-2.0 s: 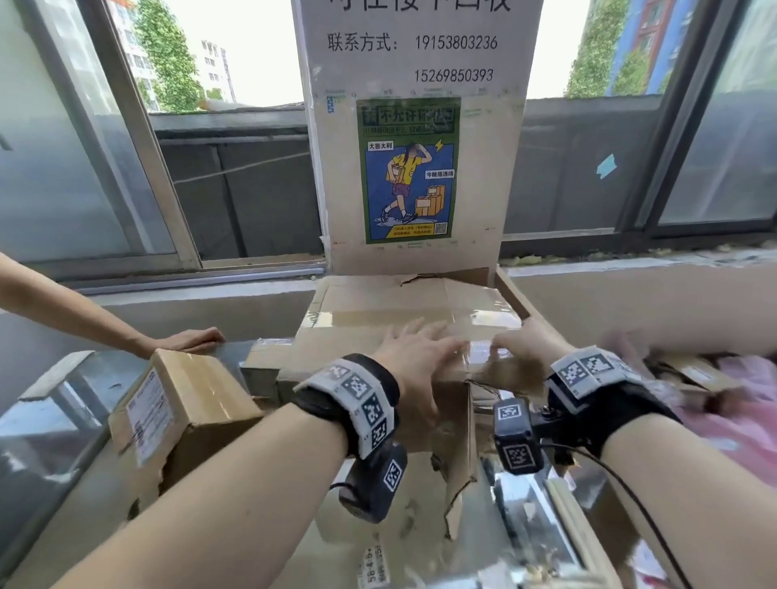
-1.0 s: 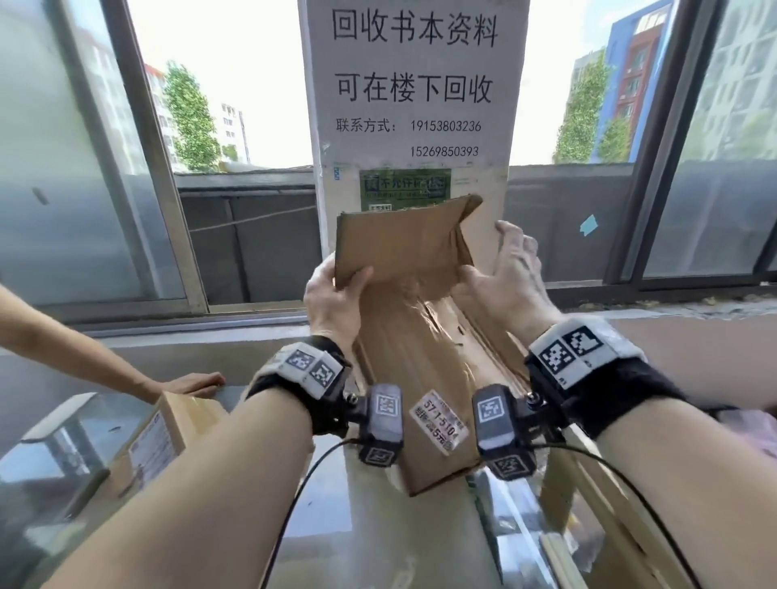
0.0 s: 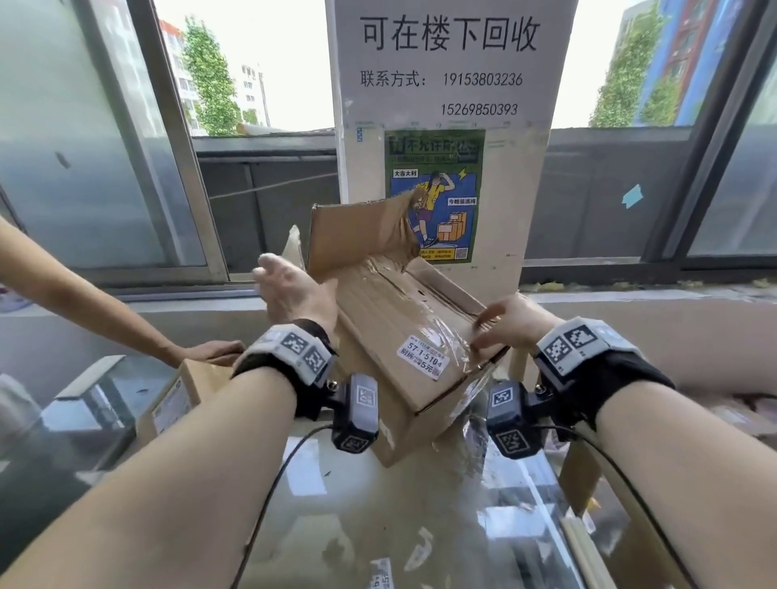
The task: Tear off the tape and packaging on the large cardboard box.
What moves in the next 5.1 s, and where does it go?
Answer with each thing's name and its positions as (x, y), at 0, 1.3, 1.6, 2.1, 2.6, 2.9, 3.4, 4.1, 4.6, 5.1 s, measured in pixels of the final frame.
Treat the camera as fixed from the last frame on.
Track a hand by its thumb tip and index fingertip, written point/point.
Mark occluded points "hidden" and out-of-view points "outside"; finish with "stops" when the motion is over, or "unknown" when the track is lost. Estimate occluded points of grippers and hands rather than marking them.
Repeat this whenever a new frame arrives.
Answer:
large cardboard box: (395, 328) (413, 340) (409, 336) stops
left hand: (334, 275)/(285, 265) (446, 354)/(410, 303) (441, 351)/(396, 291) (443, 354)/(391, 296) (448, 356)/(391, 297) (433, 358)/(387, 296) (443, 358)/(392, 293) (450, 359)/(395, 298) (450, 360)/(392, 289) (447, 360)/(399, 294)
right hand: (466, 348)/(469, 334) (458, 353)/(470, 343) (456, 347)/(461, 339) (461, 331)/(473, 331) (452, 345)/(464, 341) (422, 361)/(447, 342) (452, 354)/(457, 342) (436, 350)/(448, 345) (437, 350)/(447, 335) (440, 361)/(452, 345)

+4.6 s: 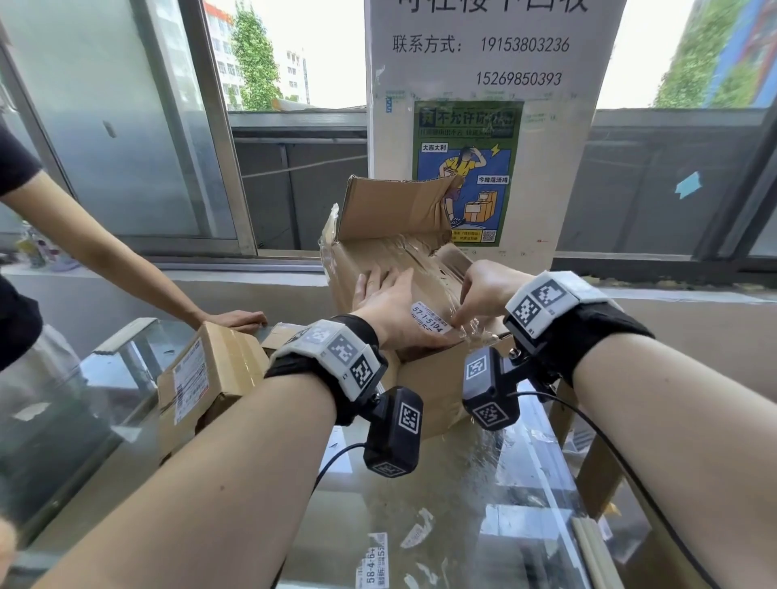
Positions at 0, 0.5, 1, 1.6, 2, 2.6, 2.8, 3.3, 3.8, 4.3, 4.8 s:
left hand: (462, 338)/(408, 263) (460, 338)/(416, 268) (453, 338)/(434, 309) (452, 332)/(451, 315) (453, 334)/(447, 310) (455, 327)/(412, 266) (450, 325)/(406, 268) (450, 329)/(441, 302) (448, 333)/(409, 274) (449, 331)/(404, 269) (452, 333)/(433, 287)
right hand: (450, 328)/(463, 314) (453, 339)/(467, 325) (453, 323)/(458, 308) (463, 312)/(462, 306) (432, 320)/(453, 309) (436, 300)/(447, 287) (433, 298)/(447, 290) (441, 303)/(443, 296) (426, 303)/(444, 295) (436, 295)/(449, 284) (446, 292)/(460, 295)

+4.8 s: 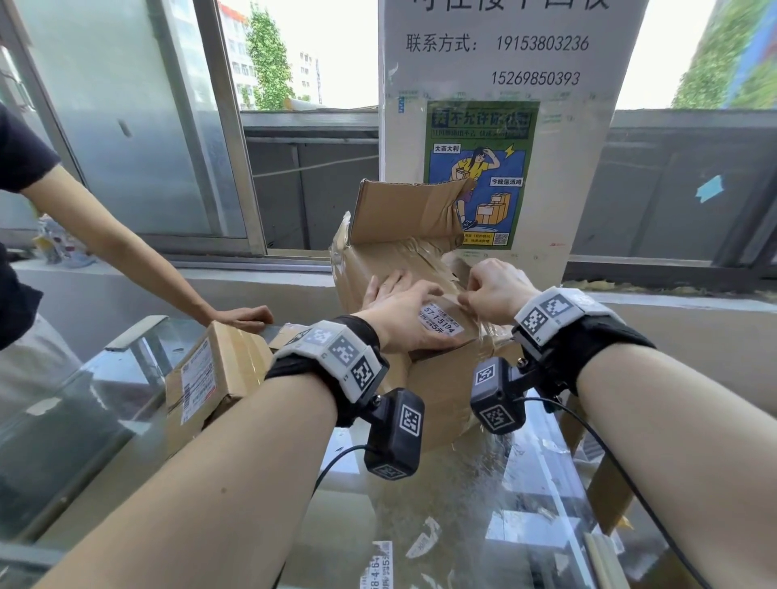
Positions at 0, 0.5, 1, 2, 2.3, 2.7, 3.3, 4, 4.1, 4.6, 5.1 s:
large cardboard box: (427, 316) (427, 316) (423, 316) (428, 317) (428, 319) (429, 320) (438, 321) (440, 311) (438, 319) (450, 319) (457, 324)
left hand: (462, 340)/(443, 291) (466, 343)/(447, 294) (462, 343)/(412, 268) (462, 345)/(418, 270) (464, 348)/(420, 271) (463, 354)/(422, 272) (466, 371)/(423, 273) (465, 357)/(432, 240) (462, 367)/(426, 252) (481, 359)/(425, 268) (481, 376)/(424, 270)
right hand: (457, 296)/(471, 300) (429, 303)/(462, 307) (436, 299)/(455, 297) (455, 293)/(470, 292) (442, 296)/(456, 301) (434, 300)/(457, 299) (449, 296)/(471, 296) (454, 276)/(474, 285) (445, 287)/(472, 296) (453, 302)/(475, 309) (445, 315)/(483, 309)

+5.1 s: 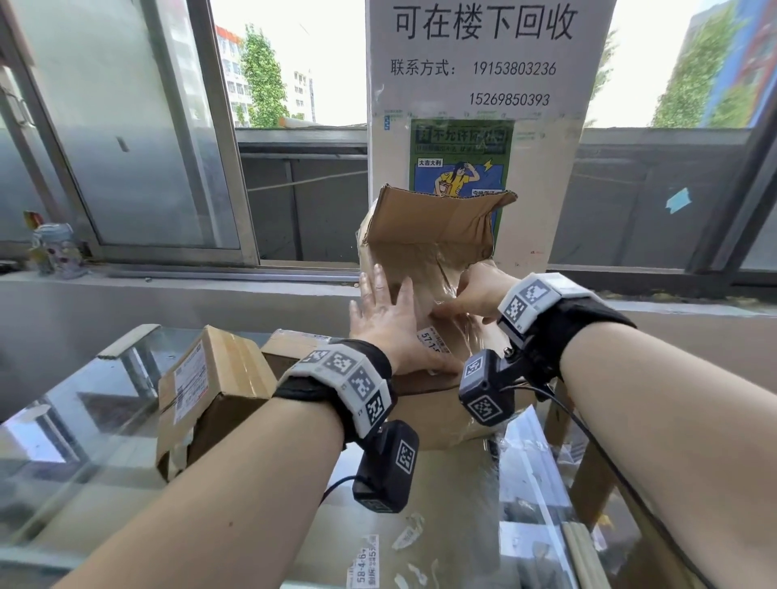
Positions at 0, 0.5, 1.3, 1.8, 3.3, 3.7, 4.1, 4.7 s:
large cardboard box: (437, 322) (444, 328) (445, 320) (447, 309) (448, 318) stops
left hand: (458, 369)/(406, 272) (457, 383)/(419, 278) (446, 361)/(415, 278) (436, 316)/(408, 210) (424, 354)/(396, 241) (424, 355)/(404, 238) (426, 354)/(405, 237) (419, 355)/(403, 239)
right hand: (426, 313)/(462, 308) (445, 310)/(453, 322) (447, 319)/(453, 336) (453, 335)/(454, 341) (443, 316)/(451, 331) (439, 318)/(451, 330) (459, 267)/(466, 265) (455, 271)/(450, 264)

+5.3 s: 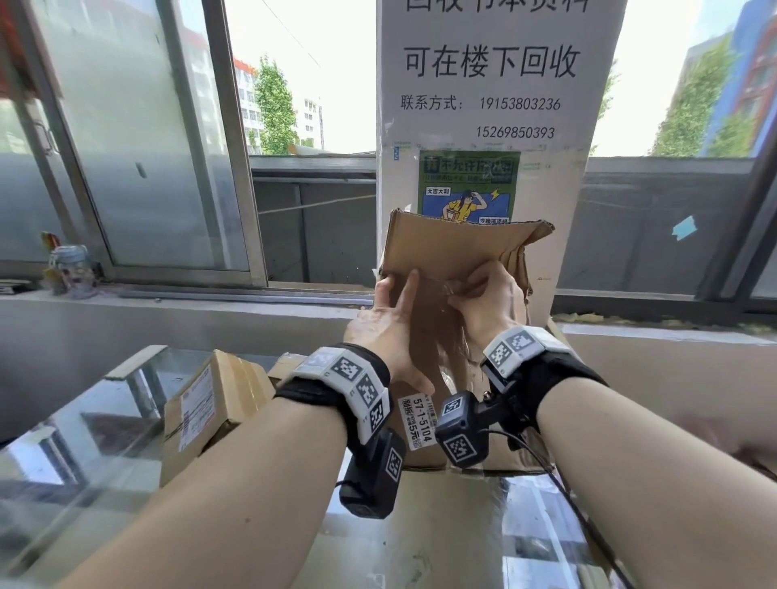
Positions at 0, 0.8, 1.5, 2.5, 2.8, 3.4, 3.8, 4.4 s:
left hand: (428, 392)/(412, 268) (425, 391)/(409, 266) (425, 390)/(418, 275) (420, 397)/(418, 283) (417, 402)/(415, 285) (442, 393)/(420, 287) (429, 401)/(419, 287) (432, 397)/(418, 283)
right hand: (453, 293)/(465, 283) (451, 300)/(448, 298) (451, 309)/(449, 281) (460, 322)/(452, 323) (458, 328)/(452, 329) (439, 316)/(462, 312) (465, 303)/(467, 294) (458, 315)/(470, 319)

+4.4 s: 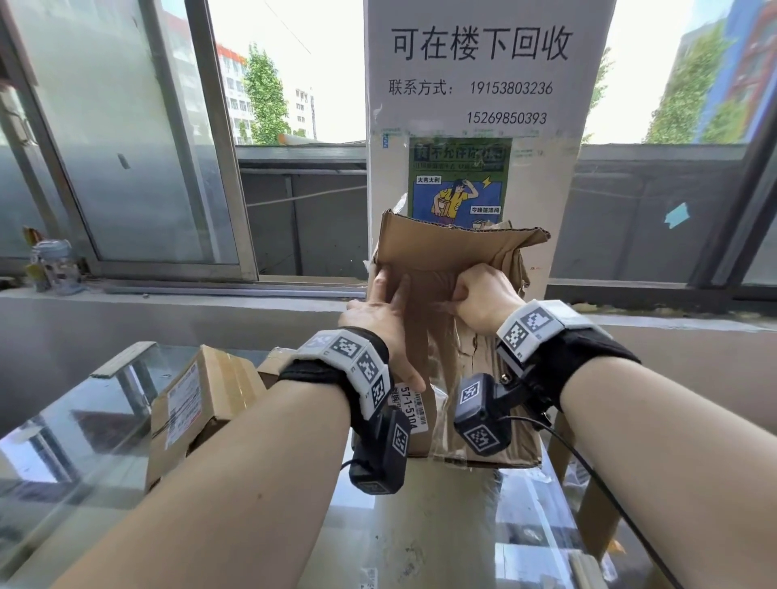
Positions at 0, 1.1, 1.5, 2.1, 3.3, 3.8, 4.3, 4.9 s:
left hand: (422, 390)/(407, 273) (412, 392)/(406, 273) (411, 392)/(408, 273) (409, 390)/(402, 273) (432, 395)/(430, 285) stops
right hand: (448, 306)/(461, 310) (440, 300)/(455, 303) (443, 303)/(459, 305) (432, 309)/(460, 298) (464, 336)/(471, 340) (465, 343)/(469, 347) (455, 316)/(463, 320) (439, 301)/(464, 302)

